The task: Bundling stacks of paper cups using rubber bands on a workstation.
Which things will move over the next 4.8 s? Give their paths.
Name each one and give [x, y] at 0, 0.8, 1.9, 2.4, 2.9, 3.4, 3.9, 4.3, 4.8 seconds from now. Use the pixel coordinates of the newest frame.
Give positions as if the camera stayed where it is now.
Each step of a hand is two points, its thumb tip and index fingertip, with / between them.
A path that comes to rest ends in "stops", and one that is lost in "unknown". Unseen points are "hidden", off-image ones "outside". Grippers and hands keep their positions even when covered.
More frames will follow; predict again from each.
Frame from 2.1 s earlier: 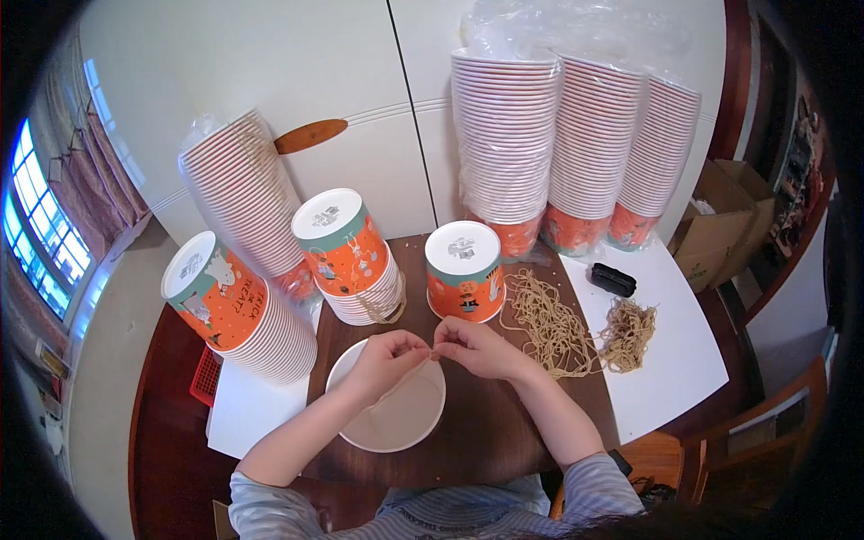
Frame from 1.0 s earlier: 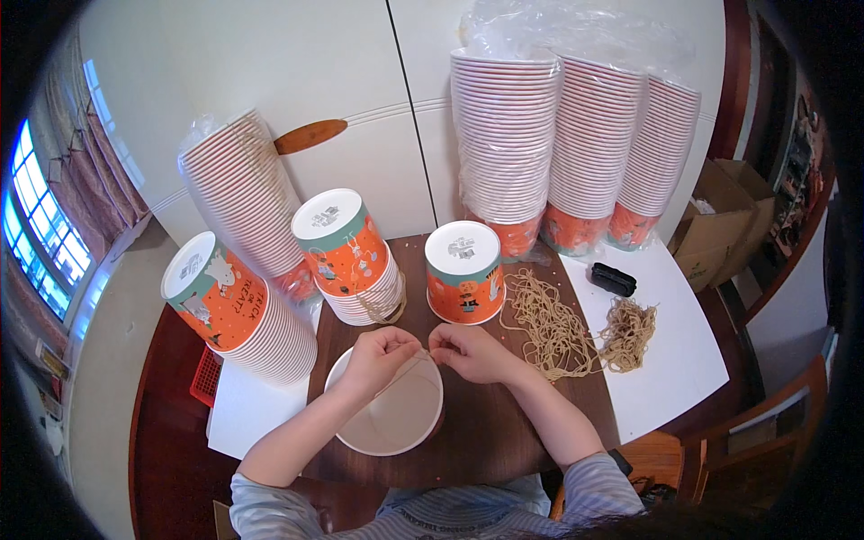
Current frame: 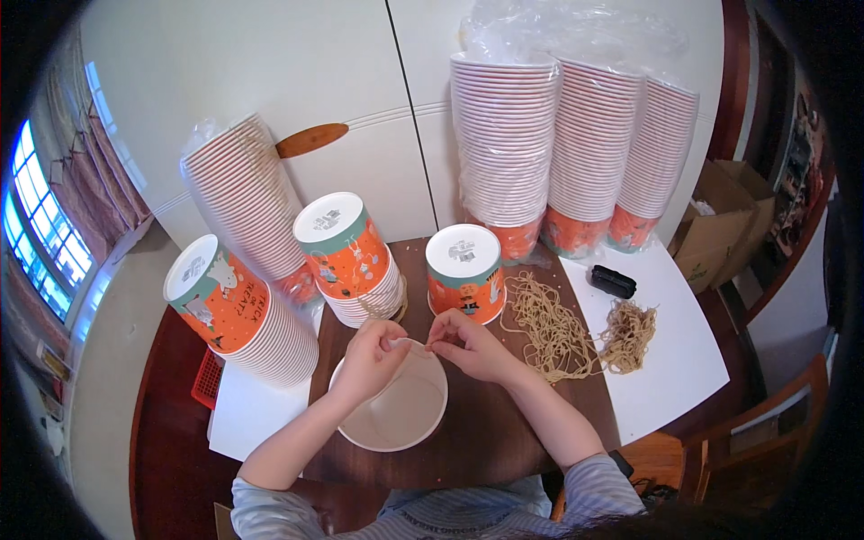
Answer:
orange paper bucket: [390, 400] [391, 398] [354, 404] [363, 406] [370, 405] [358, 411] [348, 406] [357, 393] [362, 392]
piece of twine: [410, 343] [426, 358] [391, 391] [386, 386] [379, 380] [407, 432] [402, 421] [407, 431] [407, 430]
left hand: [406, 346]/[402, 334] [414, 364]/[417, 359] [386, 399]/[386, 393] [366, 389]/[366, 388] [335, 384]/[336, 383] [419, 496]/[415, 485] [429, 459]/[424, 438] [402, 444]/[401, 430] [409, 445]/[408, 441]
right hand: [433, 347]/[433, 334] [441, 357]/[435, 341] [398, 398]/[396, 383] [410, 389]/[408, 384] [432, 387]/[431, 380] [424, 411]/[418, 406] [409, 423]/[407, 422] [411, 444]/[413, 437] [411, 434]/[410, 430]

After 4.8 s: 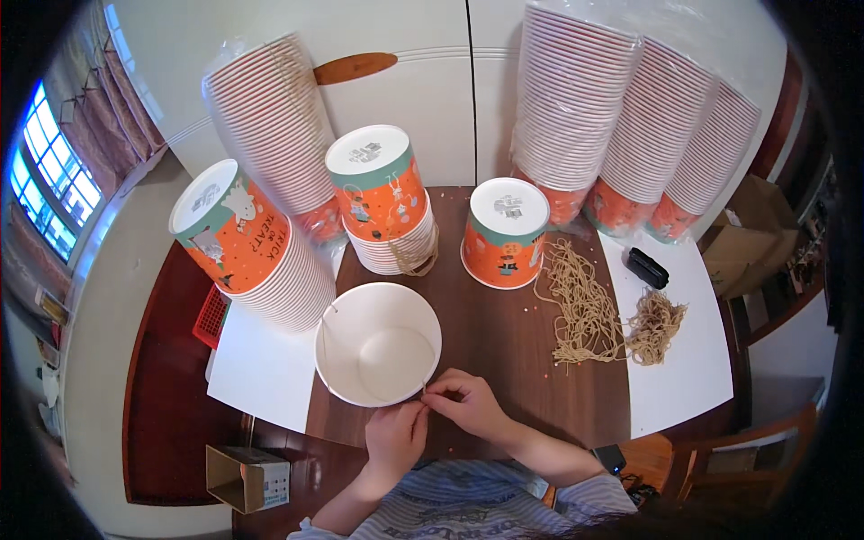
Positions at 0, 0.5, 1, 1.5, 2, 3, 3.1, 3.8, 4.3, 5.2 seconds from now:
orange paper bucket: [378, 346] [379, 344] [388, 347] [380, 358] [356, 406] [301, 467] [296, 460] [257, 333] [353, 149] [378, 170]
piece of twine: [423, 393] [422, 392] [426, 403] [410, 402] [365, 377] [368, 423] [367, 417] [336, 407] [406, 219] [420, 259]
left hand: [422, 410]/[422, 406] [427, 416]/[433, 408] [417, 425]/[405, 420] [355, 419]/[352, 413] [346, 397]/[340, 384] [267, 378]/[274, 381] [261, 369]/[269, 373] [249, 323]/[267, 305] [316, 168]/[321, 155] [343, 196]/[345, 184]
right hand: [427, 398]/[425, 393] [425, 386]/[424, 383] [446, 371]/[446, 367] [453, 377]/[459, 361] [382, 364]/[380, 365] [346, 377]/[321, 356] [343, 381]/[322, 359] [395, 328]/[363, 332] [436, 162]/[432, 170] [437, 183]/[434, 193]

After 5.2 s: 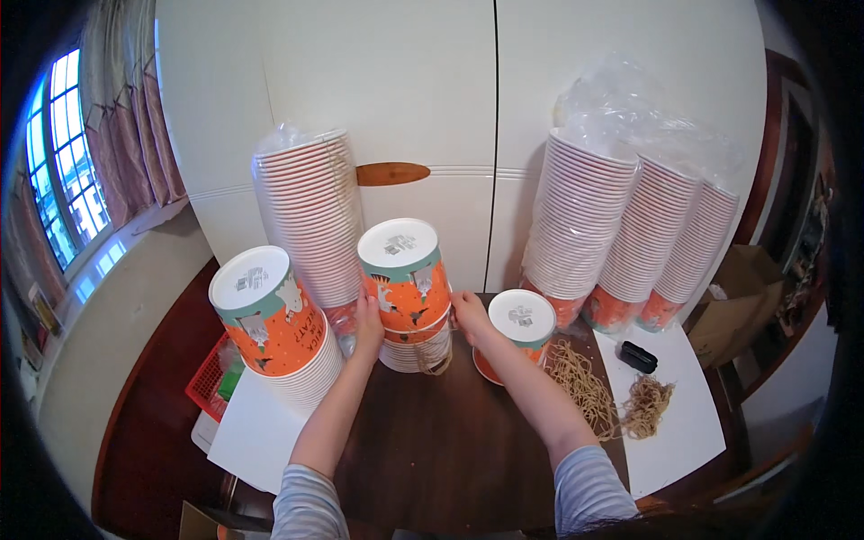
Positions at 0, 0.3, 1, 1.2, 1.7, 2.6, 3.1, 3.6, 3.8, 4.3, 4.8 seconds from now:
orange paper bucket: [517, 333] [517, 333] [517, 333] [517, 333] [517, 333] [517, 333] [517, 333] [517, 333] [517, 333] [486, 354] [490, 351]
left hand: [368, 293]/[368, 282] [377, 302]/[366, 285] [382, 314]/[368, 297] [377, 317]/[366, 302] [384, 327]/[374, 309] [416, 388]/[409, 375] [417, 393]/[410, 380] [407, 390]/[403, 382] [404, 389]/[400, 383] [401, 389]/[398, 384] [423, 365]/[422, 349]
right hand: [451, 289]/[448, 298] [451, 296]/[448, 303] [454, 300]/[451, 293] [454, 303]/[451, 294] [456, 305]/[456, 298] [438, 426]/[442, 410] [438, 430]/[440, 415] [440, 425]/[443, 411] [507, 366]/[522, 339] [534, 345]/[536, 343] [558, 336]/[546, 336]

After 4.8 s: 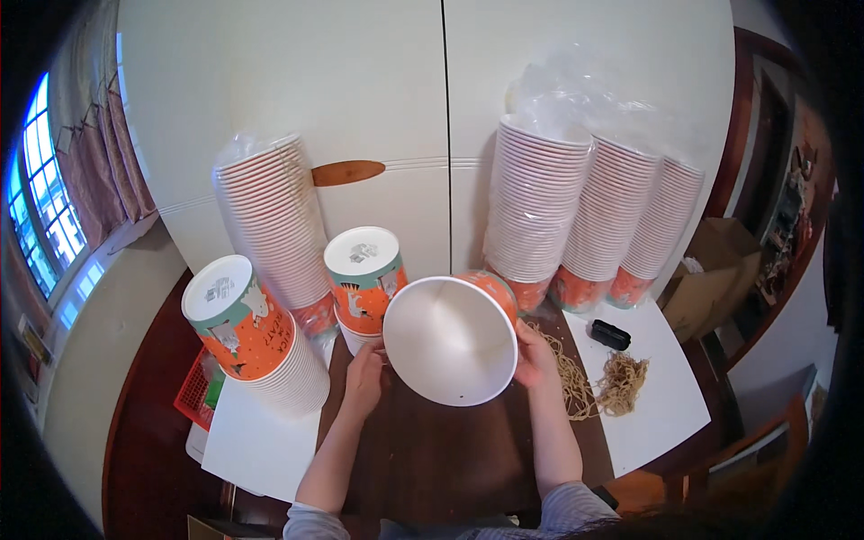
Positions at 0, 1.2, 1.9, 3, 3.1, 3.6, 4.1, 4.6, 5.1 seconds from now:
orange paper bucket: [454, 337] [436, 418] [448, 450] [457, 442] [457, 437] [467, 431] [470, 414] [440, 385] [446, 381]
piece of twine: hidden hidden hidden hidden hidden hidden [519, 342] [509, 373] [475, 371]
left hand: [387, 357]/[387, 341] [412, 371]/[403, 366] [437, 396]/[429, 391] [425, 404]/[422, 397] [419, 404]/[417, 396] [420, 408]/[426, 393] [446, 411]/[440, 385] [448, 406]/[448, 394] [438, 406]/[440, 395]
right hand: [519, 319]/[507, 320] [481, 396]/[458, 348] [478, 378]/[461, 372] [479, 369]/[476, 366] [495, 360]/[489, 356] [527, 339]/[530, 336] [524, 330]/[525, 329] [516, 360]/[516, 351] [487, 377]/[481, 369]

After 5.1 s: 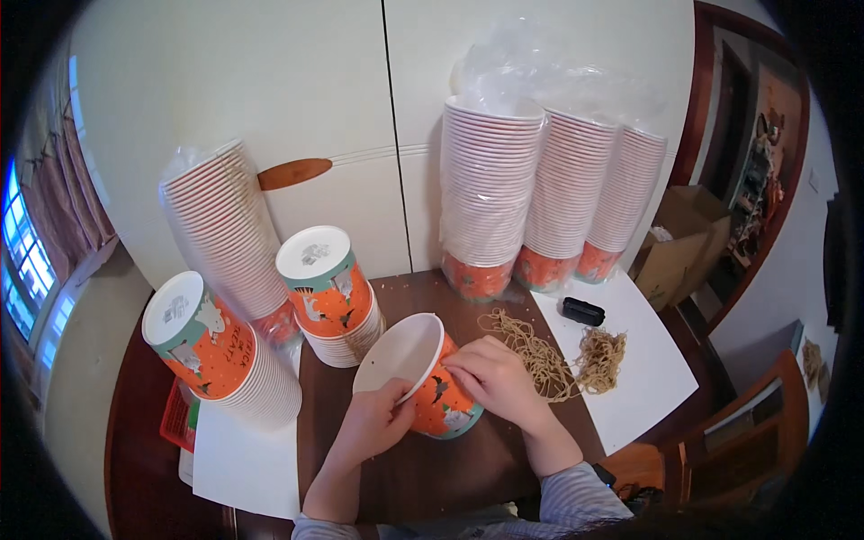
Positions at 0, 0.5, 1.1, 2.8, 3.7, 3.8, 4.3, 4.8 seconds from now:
orange paper bucket: [416, 377] [413, 376] [413, 377] [384, 375] [366, 388] stops
piece of twine: [444, 364] [444, 368] [443, 375] [428, 373] [438, 383] [439, 379] [430, 366] [425, 370]
left hand: [411, 404]/[411, 392] [413, 404]/[412, 392] [418, 405]/[416, 394] [415, 391]/[417, 392] [415, 384]/[420, 382] [415, 379]/[420, 374] [426, 387]/[426, 379] [418, 381]/[420, 380]
right hand: [457, 369]/[450, 362] [453, 372]/[451, 365] [454, 379]/[452, 369] [441, 379]/[436, 371] [454, 383]/[445, 362] [456, 376]/[450, 358] [443, 369]/[432, 366] [431, 377]/[426, 368]

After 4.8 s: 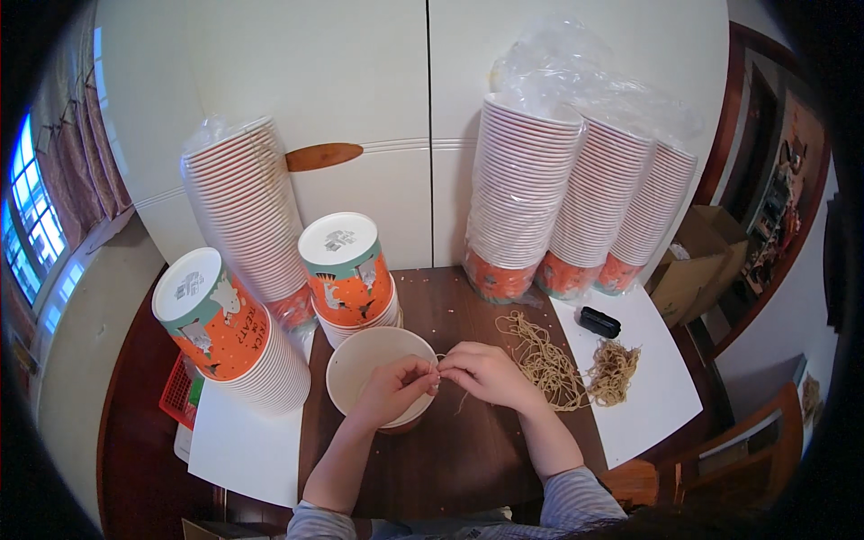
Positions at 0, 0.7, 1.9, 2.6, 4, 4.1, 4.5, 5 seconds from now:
piece of twine: [441, 367] [430, 384] [437, 374] [433, 371] [436, 369] [436, 369] [430, 372] [437, 368]
left hand: [433, 377]/[435, 377] [424, 373]/[422, 369] [434, 381]/[425, 377] [421, 375]/[422, 367] [423, 373]/[419, 357] [423, 372]/[419, 356] [421, 372]/[416, 357] [429, 374]/[429, 370]
right hand: [447, 375]/[443, 365] [436, 395]/[433, 386] [432, 367]/[434, 364] [433, 368]/[432, 365] [444, 371]/[440, 358] [442, 373]/[438, 360] [434, 372]/[433, 367] [437, 365]/[437, 359]

